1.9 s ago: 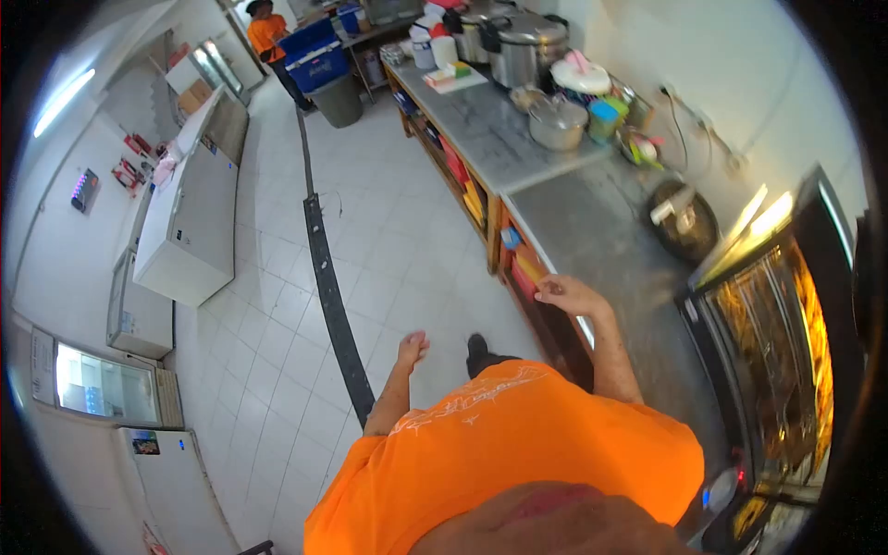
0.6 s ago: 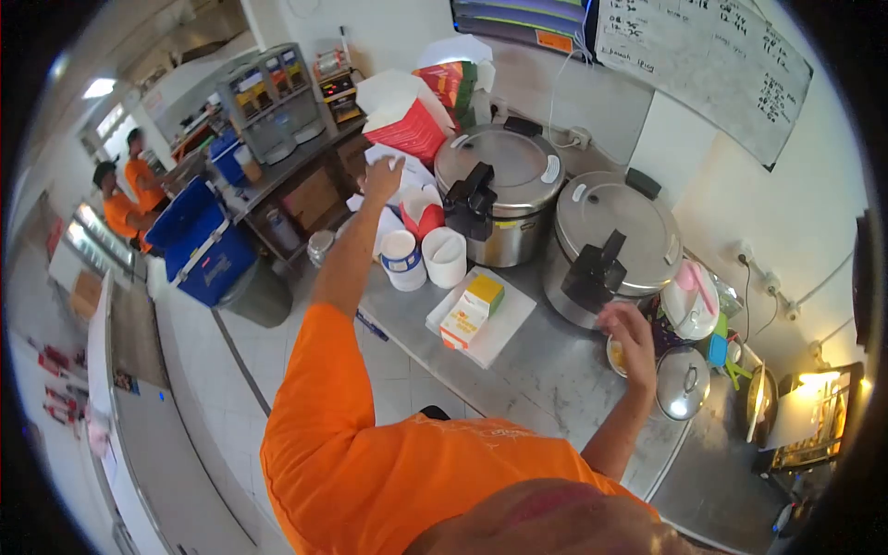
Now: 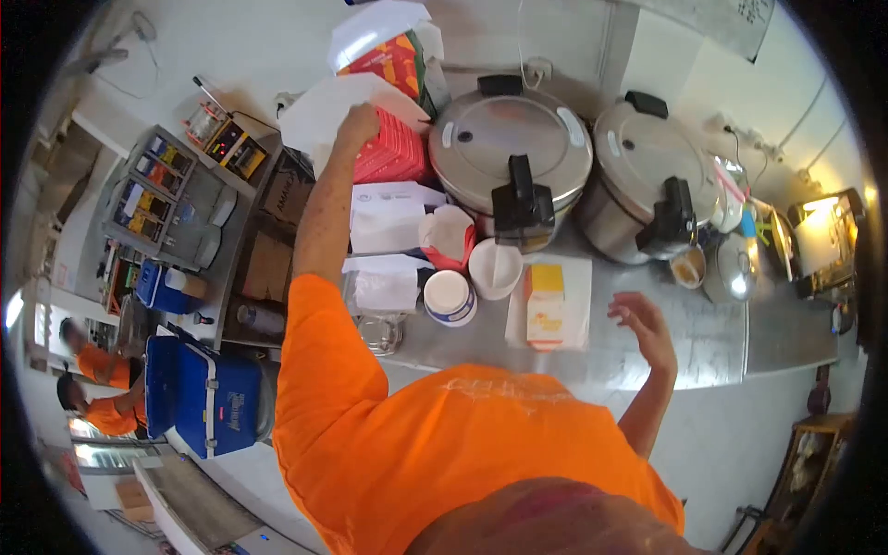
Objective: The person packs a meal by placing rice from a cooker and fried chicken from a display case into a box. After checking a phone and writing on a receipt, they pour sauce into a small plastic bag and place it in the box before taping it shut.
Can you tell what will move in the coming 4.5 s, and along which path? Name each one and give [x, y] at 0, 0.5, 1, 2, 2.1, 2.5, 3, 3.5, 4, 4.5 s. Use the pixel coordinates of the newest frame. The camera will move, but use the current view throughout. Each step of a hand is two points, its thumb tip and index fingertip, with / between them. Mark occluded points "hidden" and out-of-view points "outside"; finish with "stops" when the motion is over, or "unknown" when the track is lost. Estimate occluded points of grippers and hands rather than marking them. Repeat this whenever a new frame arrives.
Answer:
red and white paper takeaway box: [354, 114] [343, 103] [664, 319] [656, 337] [656, 337] [656, 337] [656, 337] [656, 337] [727, 379] [794, 367]
steel rice cooker lid: [655, 160] [655, 160] [655, 160] hidden hidden hidden [691, 101] [664, 163] stops
wrapped white rice ball: hidden hidden hidden hidden hidden hidden [647, 188] [690, 383] [724, 418] [770, 369]
left hand: [373, 115]/[371, 120] [379, 65]/[371, 65] [668, 337]/[684, 299] unknown
right hand: [621, 312]/[617, 300] [582, 314]/[576, 297] [676, 346]/[672, 341] unknown

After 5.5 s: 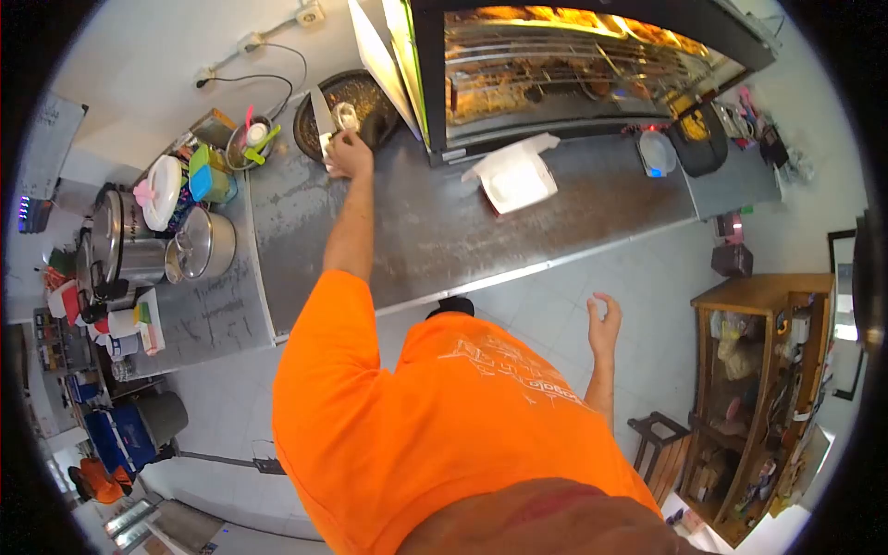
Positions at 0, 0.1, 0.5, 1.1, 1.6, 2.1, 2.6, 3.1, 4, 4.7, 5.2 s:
red and white paper takeaway box: [516, 178] [516, 178] [516, 178] [516, 178] [516, 178] [516, 178] [516, 178] [516, 178] [516, 178] [545, 192] [544, 197]
clear plastic glove: [346, 118] [346, 117] [341, 109] [476, 172] [684, 189] [708, 175] [673, 123] [632, 105] [631, 98] stops
sliding glass door: [645, 76] [645, 76] [645, 76] [645, 76] [645, 76] [645, 76] [648, 73] [570, 70] stops
left hand: [354, 134]/[350, 135] [339, 115]/[334, 117] [338, 108]/[335, 112] [479, 199]/[477, 195] [683, 210]/[682, 204] [711, 166]/[716, 155] [664, 114]/[680, 89] [555, 230]/[547, 215] [499, 228]/[483, 219] [510, 215]/[503, 205] [511, 218]/[504, 207]
right hand: [588, 304]/[595, 297] [568, 301]/[575, 292] [504, 235]/[502, 231] [506, 154]/[478, 162] [703, 182]/[694, 171] [733, 173]/[719, 162] [682, 117]/[679, 102] [639, 98]/[636, 89] [630, 85]/[630, 87] [625, 78]/[631, 74] [625, 82]/[633, 76]

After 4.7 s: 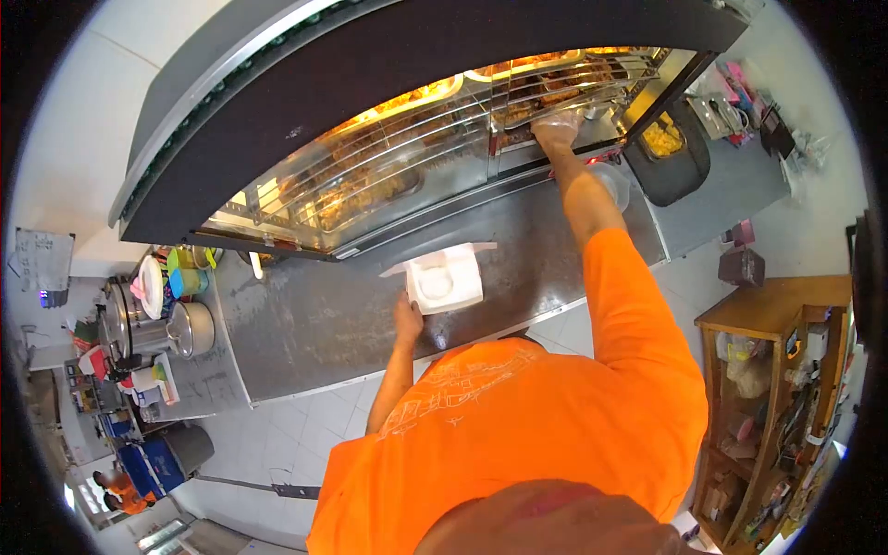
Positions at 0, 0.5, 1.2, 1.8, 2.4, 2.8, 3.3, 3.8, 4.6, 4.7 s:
red and white paper takeaway box: [444, 277] [446, 281] [441, 285] [454, 276] [484, 251] [482, 253] [468, 272] [451, 274] stops
clear plastic glove: [556, 128] [558, 126] [557, 124] [561, 135] [582, 157] [530, 249] [597, 194] [644, 274] [626, 251] [520, 245]
sliding glass door: [423, 146] [423, 146] [423, 146] [423, 146] [423, 146] [423, 146] [423, 146] [477, 132] [540, 98] [540, 98]
orange fried chicken piece: hidden hidden hidden [534, 133] [556, 138] [504, 247] [473, 267] stops
left hand: [414, 303]/[408, 292] [416, 306]/[410, 293] [415, 309]/[409, 296] [431, 299]/[423, 289] [462, 279]/[455, 268] [460, 278]/[459, 268] [456, 263]/[435, 250] [591, 147]/[551, 121] [601, 282]/[593, 268] [491, 261]/[489, 267]
right hand: [538, 109]/[549, 99] [540, 114]/[555, 100] [532, 113]/[545, 98] [533, 132]/[545, 119] [558, 147]/[573, 136] [505, 259]/[510, 230] [571, 184]/[571, 180] [633, 265]/[628, 255] [647, 249]/[632, 222] [525, 235]/[518, 218]

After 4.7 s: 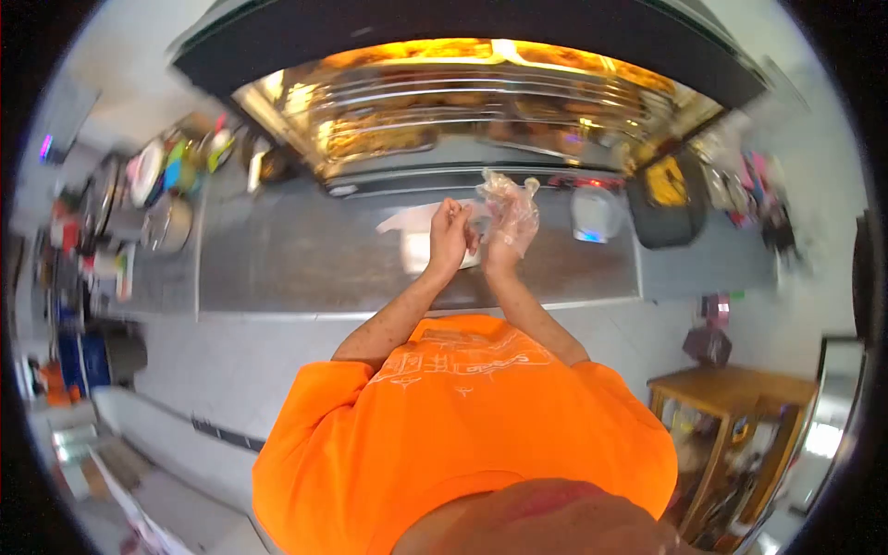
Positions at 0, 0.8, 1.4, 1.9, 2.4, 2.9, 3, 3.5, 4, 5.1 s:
red and white paper takeaway box: [420, 243] [420, 243] [440, 247] [601, 327] [674, 304] [535, 279] [484, 274] [410, 251] stops
clear plastic glove: [508, 211] [263, 148] [268, 160] [268, 160] [268, 160] [268, 160] [268, 160] [268, 160] [258, 155] [471, 280]
left hand: [476, 218]/[473, 225] [264, 154]/[257, 145] [275, 198]/[276, 197] [581, 305]/[583, 314] [651, 284]/[661, 294] [511, 297]/[511, 292] [460, 294]/[461, 289] [308, 246]/[303, 245] [259, 164]/[259, 164] [336, 147]/[290, 136]
right hand: [516, 203]/[513, 188] [362, 245]/[359, 244] [480, 244]/[482, 249] [635, 352]/[627, 350] [694, 333]/[695, 325] [632, 339]/[627, 330] [620, 345]/[613, 337] [537, 304]/[534, 299] [440, 266]/[437, 261] [488, 265]/[473, 256]

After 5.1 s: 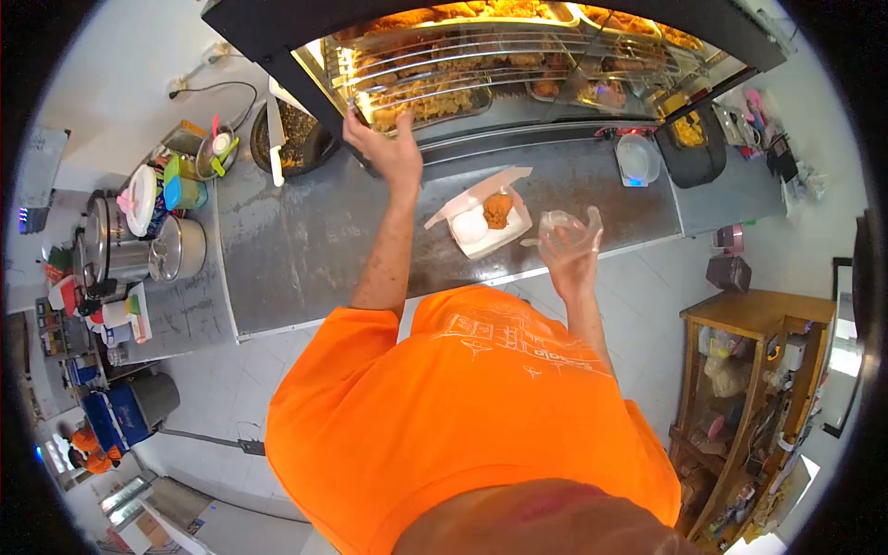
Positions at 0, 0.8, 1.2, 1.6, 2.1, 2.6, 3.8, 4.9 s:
clear plastic glove: [569, 239] [488, 79] [497, 67] [505, 64] [501, 76] [491, 128] [506, 211] [687, 219]
sliding glass door: [437, 83] [575, 67] [575, 67] [575, 67] [575, 67] [575, 67] [575, 67] [513, 70]
orange fried chicken piece: [498, 210] [498, 210] [498, 210] [498, 210] [498, 210] [498, 210] [497, 200] [671, 206]
brown fried chicken piece: hidden hidden hidden hidden hidden [482, 106] [494, 227] [494, 227]
left hand: [415, 114]/[354, 107] [369, 244]/[360, 232] [374, 259]/[372, 249] [374, 252]/[373, 243] [378, 252]/[379, 244] [382, 261]/[383, 254] [421, 261]/[421, 254] [474, 89]/[444, 99]
right hand: [589, 222]/[566, 214] [450, 81]/[483, 55] [477, 51]/[489, 50] [496, 40]/[498, 44] [507, 68]/[514, 61] [490, 107]/[485, 102] [490, 192]/[493, 193] [690, 204]/[690, 199]

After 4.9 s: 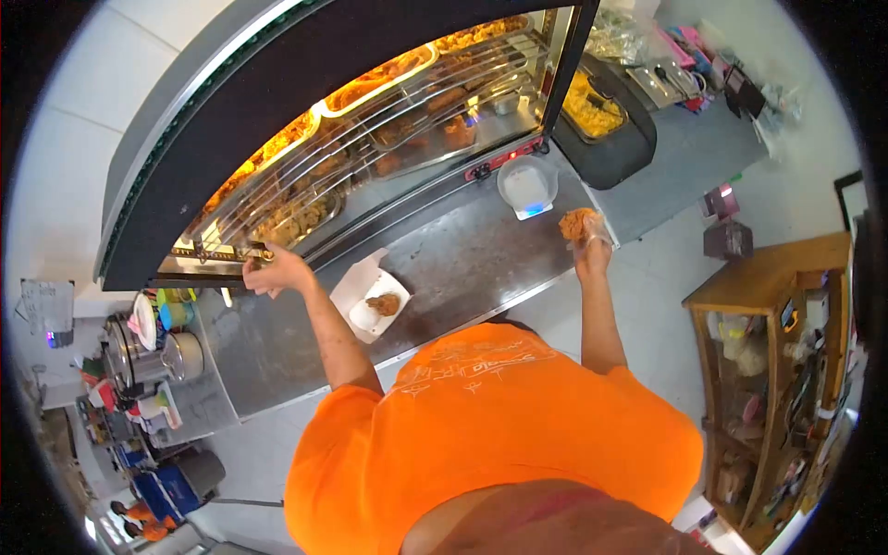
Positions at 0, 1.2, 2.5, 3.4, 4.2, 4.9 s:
red and white paper takeaway box: [372, 300] [372, 300] [372, 300] [372, 300] [372, 303] [517, 270]
clear plastic glove: [591, 239] [480, 143] [539, 198] [219, 328] [201, 301] hidden
sliding glass door: [451, 104] [337, 163] [451, 103] [435, 107] stops
sliding glass door: [312, 187] [265, 217] [265, 217] [265, 217] [265, 217] hidden
orange fried chicken piece: [577, 225] [458, 132] [429, 139] hidden hidden hidden
left hand: [279, 229]/[258, 252] [427, 168]/[402, 137] [502, 131]/[496, 83] [231, 321]/[230, 321] [350, 327]/[351, 324] [487, 287]/[490, 288]
right hand: [587, 220]/[589, 213] [466, 127]/[470, 130] [540, 183]/[538, 173] [282, 313]/[279, 291] [303, 275]/[300, 248] [650, 387]/[653, 380]

